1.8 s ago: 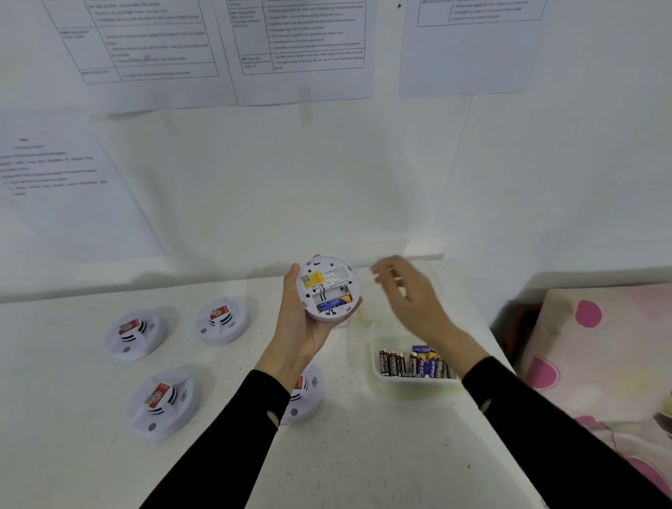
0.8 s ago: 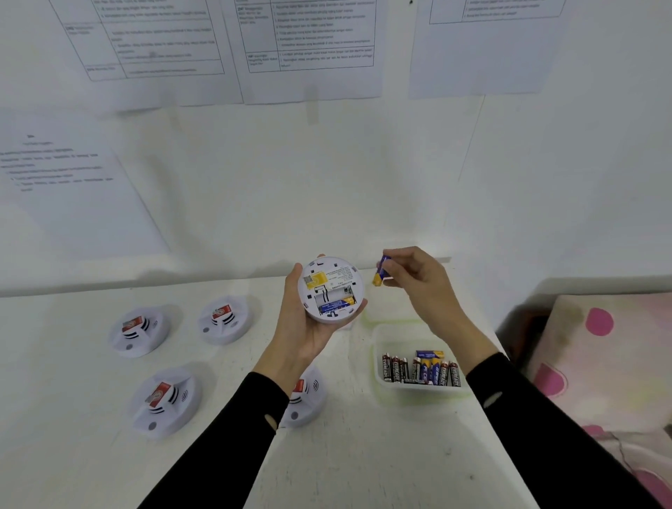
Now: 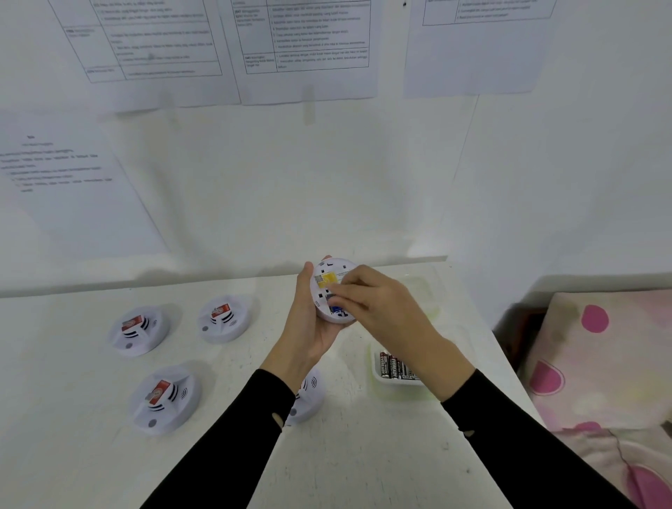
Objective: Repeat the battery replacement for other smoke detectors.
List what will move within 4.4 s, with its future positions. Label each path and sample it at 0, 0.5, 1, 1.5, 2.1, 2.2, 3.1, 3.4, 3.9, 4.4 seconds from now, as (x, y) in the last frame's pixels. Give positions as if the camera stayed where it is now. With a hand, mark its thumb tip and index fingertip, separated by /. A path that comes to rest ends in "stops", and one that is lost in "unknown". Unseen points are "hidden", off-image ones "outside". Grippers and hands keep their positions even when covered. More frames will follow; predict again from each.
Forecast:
round white smoke detector: (332, 288) (337, 294) (340, 289) (332, 297) (304, 292) (291, 293) (267, 289) (267, 289) (276, 287) (284, 286)
blue and yellow battery: hidden hidden (340, 297) (334, 305) (307, 296) (296, 296) (272, 295) (273, 294) (277, 296) hidden
white plastic back plate: hidden hidden hidden hidden (329, 320) (329, 320) (314, 314) (314, 316) (286, 272) (283, 280)
left hand: (313, 263)/(340, 264) (315, 266)/(356, 275) (326, 271)/(338, 273) (321, 299)/(327, 281) (268, 282)/(302, 279) (256, 285)/(288, 280) (245, 281)/(268, 270) (244, 280)/(268, 269) (249, 278)/(279, 268) (263, 272)/(279, 267)
right hand: (334, 298)/(329, 286) (336, 303)/(334, 300) (361, 286)/(351, 281) (352, 296)/(347, 287) (335, 273)/(323, 280) (336, 270)/(329, 280) (324, 324)/(323, 310) (323, 330)/(321, 311) (284, 296)/(290, 255) (279, 301)/(290, 260)

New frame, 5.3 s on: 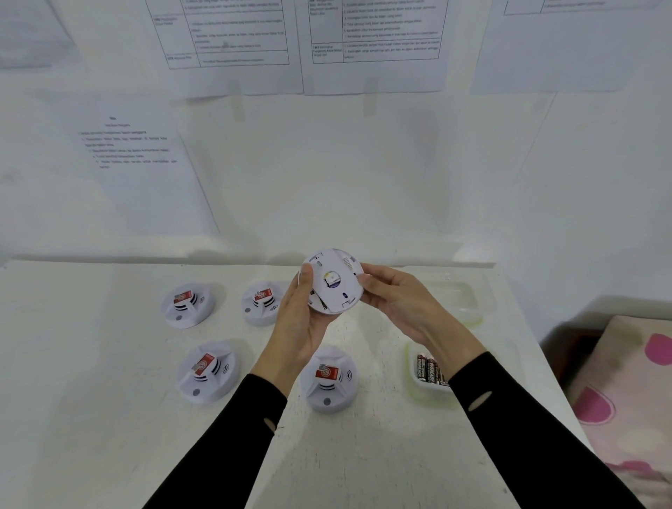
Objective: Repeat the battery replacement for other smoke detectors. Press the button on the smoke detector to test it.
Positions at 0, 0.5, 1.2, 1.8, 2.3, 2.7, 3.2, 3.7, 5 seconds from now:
round white smoke detector: (333, 281) (337, 279) (347, 280) (344, 282) (341, 279) (339, 280) (339, 276) (334, 275) (339, 304)
white plastic back plate: (333, 279) (337, 277) (347, 277) (349, 278) (345, 279) (344, 282) (345, 277) hidden hidden
left hand: (306, 264)/(326, 260) (314, 269)/(332, 263) (326, 268)/(344, 264) (326, 264)/(337, 250) (317, 253)/(337, 242) (322, 261)/(335, 250) (316, 257)/(332, 244) (340, 270)/(331, 239) (325, 310)/(324, 291)
right hand: (360, 278)/(351, 269) (361, 277)/(356, 266) (362, 273)/(357, 256) (339, 279)/(355, 254) (329, 294)/(353, 259) (330, 297)/(350, 262) (326, 285)/(356, 256) (363, 250)/(344, 269) (342, 325)/(360, 296)

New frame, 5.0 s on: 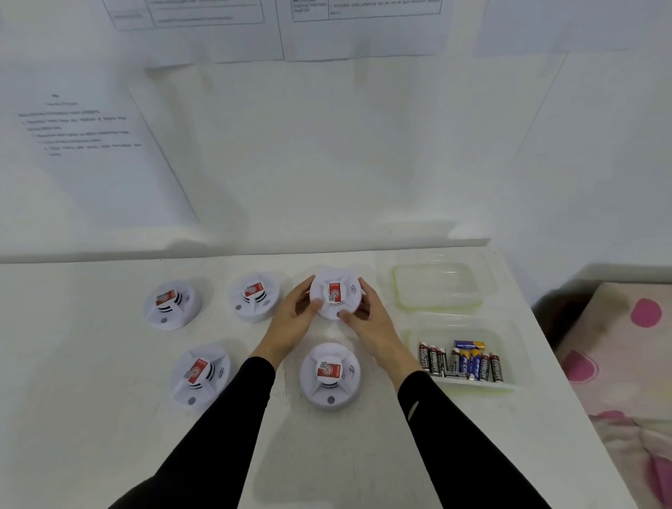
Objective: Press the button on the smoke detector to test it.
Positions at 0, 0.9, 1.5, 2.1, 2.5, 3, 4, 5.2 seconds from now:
left hand: (321, 300)/(318, 280) (318, 300)/(312, 275) (318, 298)/(312, 273) (318, 296)/(311, 272) (320, 297)/(312, 273) (320, 297)/(313, 273) (315, 299)/(314, 287) (230, 278)/(239, 274)
right hand: (340, 315)/(357, 283) (342, 311)/(356, 280) (339, 309)/(354, 278) (344, 305)/(353, 276) (359, 297)/(357, 278) (358, 296)/(357, 277) (360, 297)/(363, 282) (272, 317)/(264, 303)

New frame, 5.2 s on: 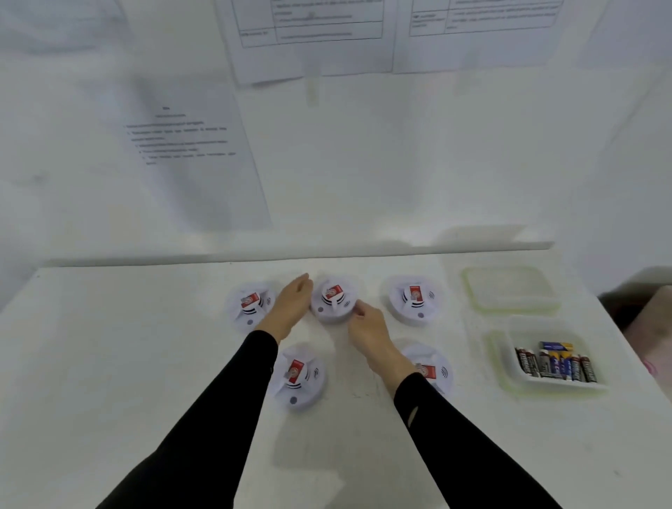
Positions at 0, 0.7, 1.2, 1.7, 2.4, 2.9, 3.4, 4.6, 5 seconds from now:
left hand: (309, 282)/(313, 277) (314, 302)/(311, 283) (315, 305)/(310, 280) (314, 305)/(309, 279) (315, 304)/(308, 279) (315, 305)/(308, 280) (315, 305)/(309, 280) (320, 305)/(317, 289) (320, 303)/(312, 291)
right hand: (356, 320)/(344, 306) (328, 319)/(348, 291) (329, 314)/(346, 287) (329, 314)/(344, 287) (334, 306)/(345, 287) (350, 298)/(347, 287) (351, 299)/(347, 287) (357, 297)/(356, 285) (358, 297)/(357, 285)

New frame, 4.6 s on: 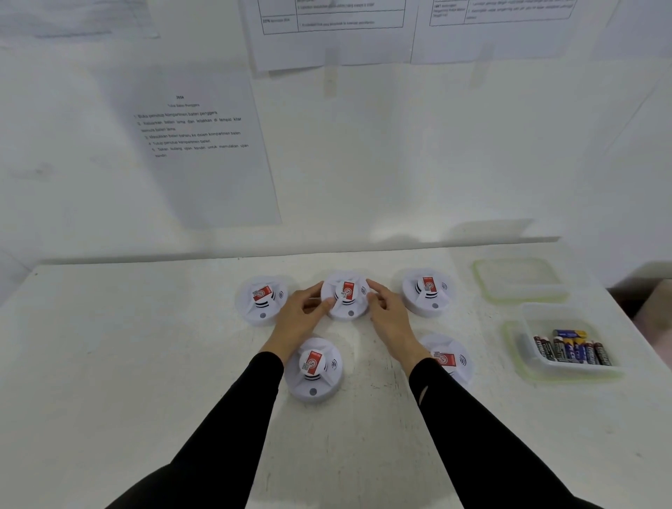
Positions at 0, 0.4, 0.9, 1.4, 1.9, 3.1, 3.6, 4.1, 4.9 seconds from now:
left hand: (334, 300)/(329, 284) (334, 298)/(324, 287) (231, 288)/(226, 285) (247, 302)/(246, 290) (246, 304)/(239, 284) stops
right hand: (371, 292)/(368, 280) (371, 292)/(369, 280) (293, 299)/(289, 286) (265, 316)/(283, 286) (265, 314)/(280, 282) (265, 312)/(279, 282) (278, 294)/(279, 282) (286, 295)/(282, 282) (286, 295)/(282, 281)

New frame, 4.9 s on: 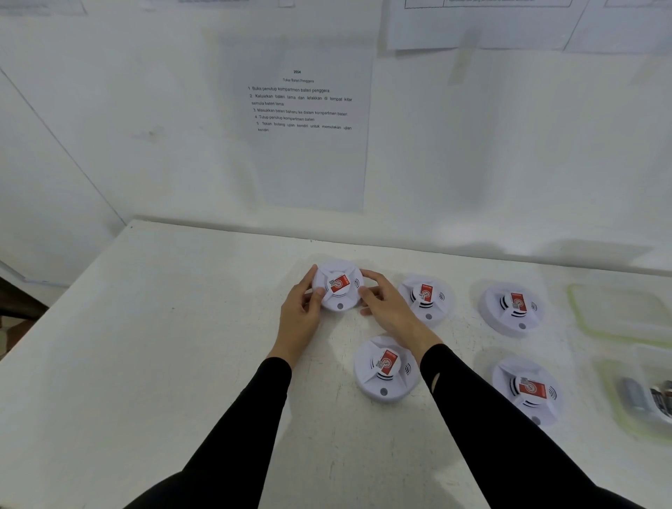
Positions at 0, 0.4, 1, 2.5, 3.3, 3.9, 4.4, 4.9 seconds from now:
round white smoke detector: (338, 284) (338, 284) (338, 284) (340, 299) stops
left hand: (321, 288)/(315, 268) (320, 288)/(315, 269) (320, 289)/(312, 269) (368, 359)/(365, 347) (371, 373)/(368, 343) stops
right hand: (362, 287)/(358, 271) (361, 286)/(358, 271) (362, 287)/(357, 272) (391, 397)/(407, 355) (392, 398)/(418, 351) stops

